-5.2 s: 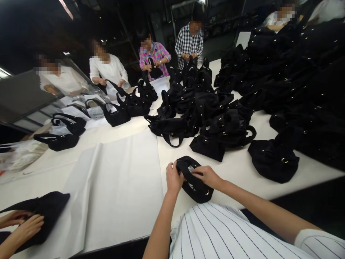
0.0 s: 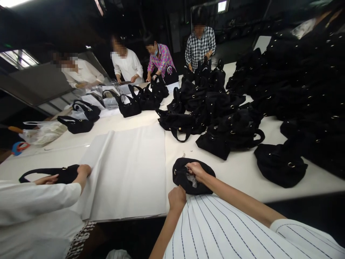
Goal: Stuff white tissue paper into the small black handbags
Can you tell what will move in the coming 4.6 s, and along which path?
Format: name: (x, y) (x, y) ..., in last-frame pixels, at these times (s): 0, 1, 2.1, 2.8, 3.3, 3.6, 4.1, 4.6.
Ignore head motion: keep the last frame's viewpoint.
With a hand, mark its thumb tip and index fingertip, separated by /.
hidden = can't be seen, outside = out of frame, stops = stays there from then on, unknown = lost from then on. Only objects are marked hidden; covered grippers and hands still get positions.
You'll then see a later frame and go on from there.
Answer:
small black handbag: (192, 177) (192, 180) (186, 176) (187, 177) (187, 173) (186, 174) (184, 173) (188, 172)
right hand: (187, 166)/(191, 168) (185, 173)/(184, 175) (191, 174)/(188, 170) (192, 184)/(188, 173) (192, 174)/(189, 169) (189, 171)/(189, 171) (184, 170)/(183, 173) (198, 173)/(198, 171)

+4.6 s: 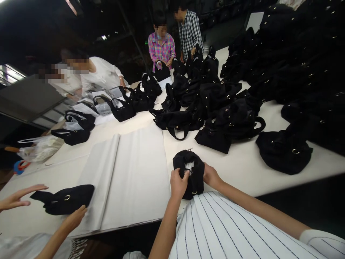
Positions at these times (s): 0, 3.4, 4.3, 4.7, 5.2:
small black handbag: (189, 173) (189, 170) (192, 169) (193, 167) (191, 165)
left hand: (187, 171)/(181, 168) (184, 170)/(182, 169) (186, 168)/(184, 169) (187, 165)/(186, 165) (189, 165)/(189, 164)
right hand: (200, 172)/(199, 170) (187, 160)/(185, 159) (198, 165)/(198, 162) (194, 164)/(197, 164) (194, 164)/(197, 165)

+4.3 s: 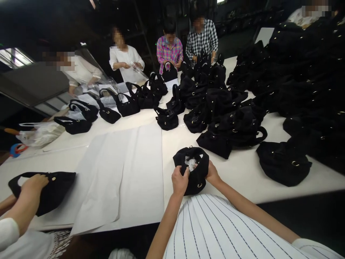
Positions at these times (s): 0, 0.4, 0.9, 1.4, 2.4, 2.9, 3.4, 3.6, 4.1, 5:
small black handbag: (191, 169) (193, 168) (191, 165) (194, 167) (190, 161) (196, 164) (194, 167) (195, 168) (193, 169) (198, 167)
left hand: (186, 167)/(184, 168) (187, 164)/(186, 165) (189, 165)/(190, 164) (188, 166)/(187, 169) (189, 162)/(187, 164) (181, 173)/(175, 169) (193, 166)/(192, 167) (191, 168)/(190, 168) (192, 170)/(189, 170) (197, 167)/(194, 165)

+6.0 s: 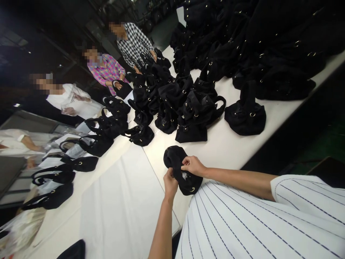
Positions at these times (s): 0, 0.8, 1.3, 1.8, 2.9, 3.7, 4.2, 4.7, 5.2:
small black handbag: (182, 170) (185, 171) (179, 171) (184, 170) (182, 150) (181, 172) (180, 173) (182, 176) (178, 178)
left hand: (181, 171)/(178, 172) (178, 170)/(176, 169) (179, 174)/(177, 174) (180, 184)/(165, 169) (147, 176)/(154, 167) (167, 180)/(173, 179) (167, 182)/(171, 181) (172, 185)/(171, 185) (158, 178)/(157, 173)

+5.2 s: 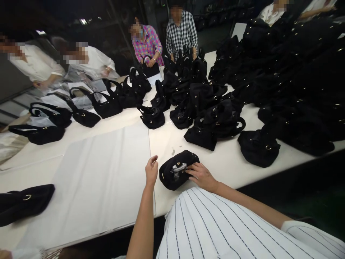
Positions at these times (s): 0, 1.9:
small black handbag: (178, 170) (185, 174)
left hand: (158, 162)/(158, 157) (184, 171)/(185, 174)

